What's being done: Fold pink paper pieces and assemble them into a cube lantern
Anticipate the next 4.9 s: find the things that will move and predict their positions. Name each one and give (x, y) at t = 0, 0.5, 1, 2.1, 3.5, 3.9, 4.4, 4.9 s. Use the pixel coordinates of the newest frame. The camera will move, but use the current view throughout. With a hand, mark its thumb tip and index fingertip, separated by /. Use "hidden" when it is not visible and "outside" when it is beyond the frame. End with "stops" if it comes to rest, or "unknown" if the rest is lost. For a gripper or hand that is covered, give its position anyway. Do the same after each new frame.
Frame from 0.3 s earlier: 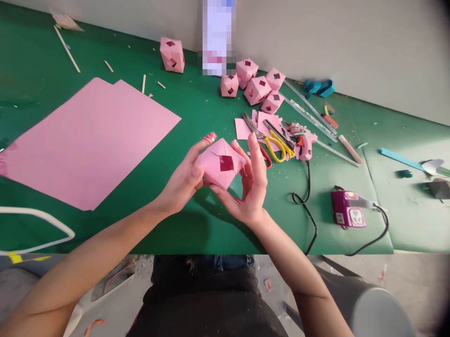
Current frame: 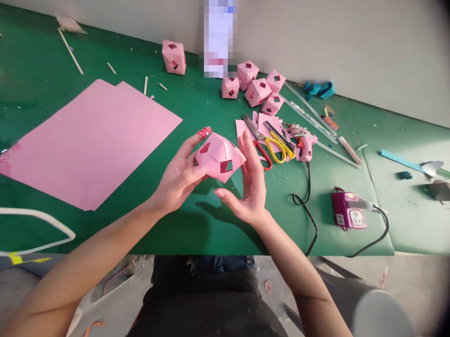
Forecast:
pink folded paper cube lantern: (219, 157) (215, 163) (215, 166) (209, 170) (226, 153) (225, 150) (217, 151) (214, 153)
left hand: (206, 172)/(211, 133) (208, 179)/(219, 147) (216, 185)/(222, 153) (214, 175)/(211, 132) (220, 173)/(220, 179) (218, 169)/(218, 178) (216, 172)/(215, 180) (211, 167)/(209, 182)
right hand: (211, 191)/(247, 138) (225, 180)/(225, 159) (224, 176)/(222, 164) (216, 187)/(219, 184) (232, 170)/(222, 171) (228, 168)/(220, 168) (227, 172)/(219, 168) (237, 166)/(243, 143)

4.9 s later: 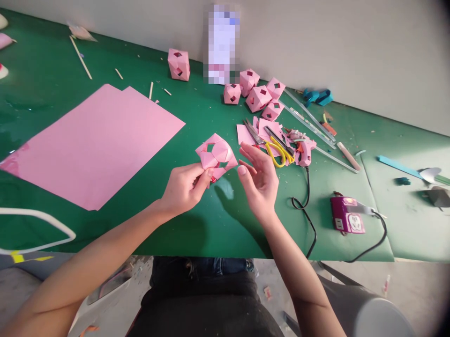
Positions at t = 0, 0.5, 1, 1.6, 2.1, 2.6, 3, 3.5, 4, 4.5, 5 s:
pink folded paper cube lantern: (216, 156) (225, 157) (222, 157) (227, 156) (227, 156) (214, 151) (224, 155) (222, 164) (218, 167) (220, 182) (217, 169)
left hand: (213, 170)/(211, 184) (214, 171)/(199, 147) (217, 170)/(211, 152) (221, 175)/(216, 178) (218, 173)/(218, 179) (206, 164)/(201, 178) (214, 169)/(215, 179) (212, 186)/(205, 136) (219, 179)/(211, 173) (220, 196)/(216, 196) (220, 179)/(215, 175)
right hand: (238, 170)/(244, 147) (232, 170)/(238, 152) (225, 171)/(225, 172) (228, 172)/(223, 173) (228, 172)/(221, 174) (234, 177)/(225, 168) (227, 171)/(235, 142) (228, 177)/(231, 146) (226, 180)/(225, 174) (223, 200)/(228, 195) (227, 181)/(221, 178)

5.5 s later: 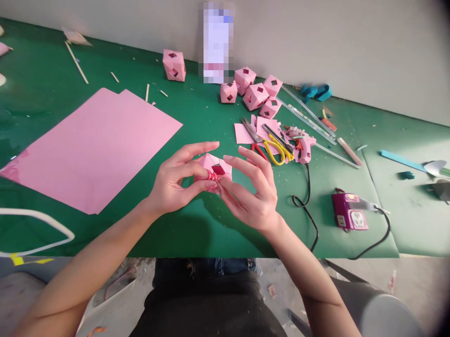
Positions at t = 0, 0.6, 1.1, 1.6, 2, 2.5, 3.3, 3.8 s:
pink folded paper cube lantern: (214, 172) (215, 180) (214, 183) (215, 183) (215, 184) (215, 174) stops
left hand: (215, 183)/(212, 185) (205, 165)/(216, 159) (221, 189)/(229, 164) (216, 186)/(225, 163) (219, 188)/(227, 161) (214, 178)/(219, 152) (212, 185)/(222, 156) (211, 179)/(221, 155)
right hand: (222, 183)/(218, 187) (223, 192)/(222, 172) (214, 185)/(216, 177) (219, 184)/(214, 172) (220, 179)/(213, 180) (224, 176)/(230, 189) (216, 179)/(224, 195) (225, 176)/(226, 193)

